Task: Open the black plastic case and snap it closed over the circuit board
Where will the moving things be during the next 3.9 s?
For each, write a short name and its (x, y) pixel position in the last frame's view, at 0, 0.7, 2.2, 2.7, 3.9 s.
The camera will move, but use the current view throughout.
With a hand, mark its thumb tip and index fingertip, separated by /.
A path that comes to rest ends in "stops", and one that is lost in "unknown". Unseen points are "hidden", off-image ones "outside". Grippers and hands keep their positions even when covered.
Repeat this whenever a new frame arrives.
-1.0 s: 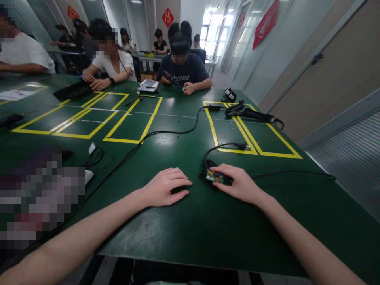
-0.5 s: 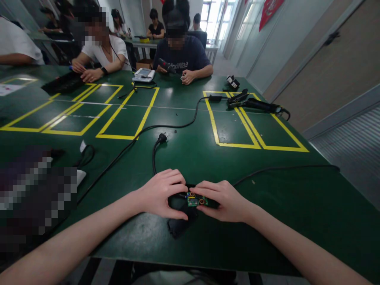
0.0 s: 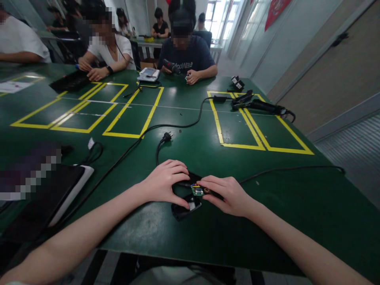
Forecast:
green circuit board with attached power cord: (199, 190) (194, 187) (191, 180) (192, 176) (190, 190)
black plastic case base half: (186, 209) (188, 212) (188, 204) (190, 198) (190, 198)
black plastic case lid half: (194, 177) (191, 170) (185, 167) (185, 167) (189, 170)
left hand: (191, 210)/(190, 182) (193, 207)/(193, 179) (179, 179)/(175, 178) (178, 175)/(174, 176) (179, 170)/(181, 163)
right hand: (203, 196)/(195, 186) (193, 193)/(189, 182) (200, 194)/(196, 185) (208, 178)/(205, 179) (199, 172)/(194, 166)

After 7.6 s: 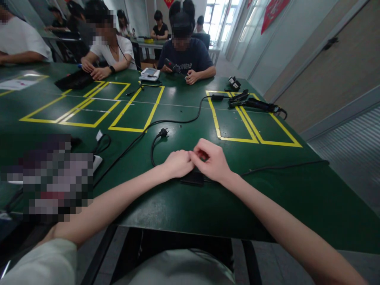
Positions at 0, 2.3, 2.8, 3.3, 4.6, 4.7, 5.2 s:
green circuit board with attached power cord: hidden (282, 143) (293, 141) hidden (193, 175) stops
left hand: (197, 157)/(192, 165) (184, 172)/(179, 177) (184, 172)/(179, 177) (184, 172)/(180, 176) (183, 177)/(188, 161) (181, 174)/(186, 162) (180, 173)/(186, 165)
right hand: (188, 154)/(194, 161) (279, 142)/(289, 138) (282, 139)/(289, 135) unknown

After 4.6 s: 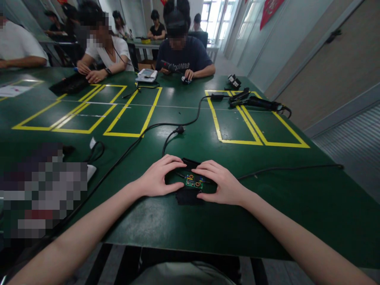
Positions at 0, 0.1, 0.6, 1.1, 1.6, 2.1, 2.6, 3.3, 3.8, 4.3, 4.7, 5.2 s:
green circuit board with attached power cord: (194, 181) (192, 181) (193, 180) (191, 179) (191, 178) (190, 177) (190, 174) (191, 164) (191, 164) (191, 178) (192, 175) (192, 172)
black plastic case base half: (190, 198) (191, 196) (191, 194) (192, 195) (193, 192) (188, 193) (188, 189) (188, 189) (188, 189) (188, 189) (191, 177) (191, 174)
black plastic case lid half: (190, 164) (190, 166) (191, 167) (190, 165) (190, 165) (190, 163) (186, 153) stops
left hand: (183, 185)/(188, 167) (181, 181)/(185, 168) (180, 180)/(186, 170) (181, 179)/(183, 167) (186, 189)/(182, 165) (184, 185)/(182, 161) (182, 185)/(181, 162) (181, 173)/(184, 159) (176, 161)/(171, 169) (180, 169)/(168, 179) (179, 169)/(168, 178) (180, 167)/(171, 177)
right hand: (196, 195)/(189, 172) (197, 197)/(190, 172) (203, 193)/(191, 171) (202, 187)/(191, 167) (202, 184)/(188, 164) (201, 181)/(190, 164) (205, 174)/(203, 174) (204, 163)/(204, 164) (207, 162)/(207, 167) (205, 178)/(206, 181) (205, 174)/(201, 174) (207, 169)/(206, 175)

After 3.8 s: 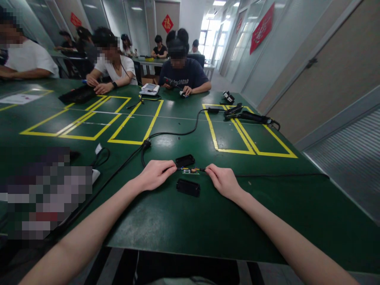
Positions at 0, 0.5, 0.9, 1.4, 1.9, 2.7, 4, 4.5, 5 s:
green circuit board with attached power cord: (190, 171) (190, 184) (191, 181) (190, 178) stops
black plastic case base half: (188, 188) (188, 188) (191, 180) (190, 179) (191, 175) (189, 179) stops
black plastic case lid half: (185, 161) (185, 161) (185, 161) (185, 161) (185, 161) (192, 160) (193, 159) (190, 163) (190, 165)
left hand: (176, 167)/(171, 175) (180, 175)/(168, 185) (179, 175)/(168, 185) (180, 174)/(171, 183) (177, 165)/(165, 176) (182, 184)/(181, 163) (183, 184)/(187, 165) (183, 183)/(186, 165) (181, 181)/(185, 167)
right hand: (205, 169)/(205, 175) (203, 184)/(204, 188) (203, 181)/(200, 181) (205, 176)/(204, 182) (203, 171)/(208, 179) (202, 174)/(195, 161) (198, 173)/(194, 166) (198, 173)/(195, 172) (198, 167)/(196, 164)

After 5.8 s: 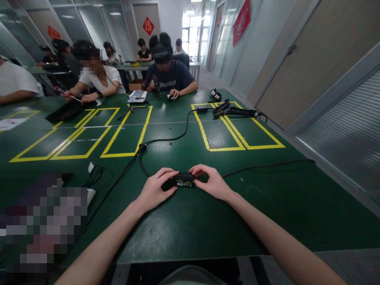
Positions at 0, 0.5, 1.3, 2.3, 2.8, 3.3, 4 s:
black plastic case lid half: (185, 177) (185, 180) (185, 182) (187, 186) (187, 186) (189, 186) (187, 182)
left hand: (175, 185)/(180, 174) (175, 186)/(180, 177) (176, 188)/(180, 178) (185, 193)/(182, 187) (183, 192)/(184, 182) (186, 193)/(186, 185) (186, 193)/(188, 176)
right hand: (194, 180)/(192, 177) (194, 188)/(196, 183) (190, 190)/(188, 183) (185, 193)/(184, 184) (185, 193)/(185, 185) (185, 194)/(188, 185) (190, 184)/(187, 180)

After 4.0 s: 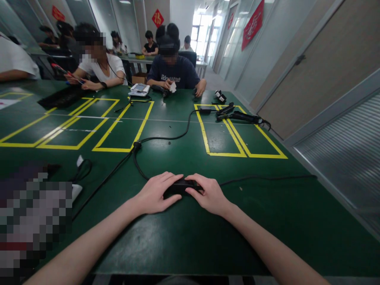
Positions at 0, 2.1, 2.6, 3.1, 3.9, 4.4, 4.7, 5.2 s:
green circuit board with attached power cord: hidden hidden hidden (269, 156) (271, 153) (227, 168) (196, 179) (183, 194)
black plastic case base half: (183, 190) (272, 150) (284, 154) (267, 159) (262, 161) (222, 177) (193, 189) (184, 213)
black plastic case lid half: (183, 185) (273, 145) (285, 151) hidden hidden hidden (192, 171) (183, 180)
left hand: (181, 197)/(184, 179) (173, 183)/(176, 185) (174, 185)/(176, 188) (175, 186)/(177, 190) (175, 186)/(177, 190) (175, 187)/(177, 191) (177, 193)/(182, 181) (183, 203)/(187, 184)
right hand: (186, 188)/(183, 183) (260, 151)/(267, 146) (274, 154)/(280, 154) (273, 152)/(274, 156) (268, 154)/(282, 149) unknown

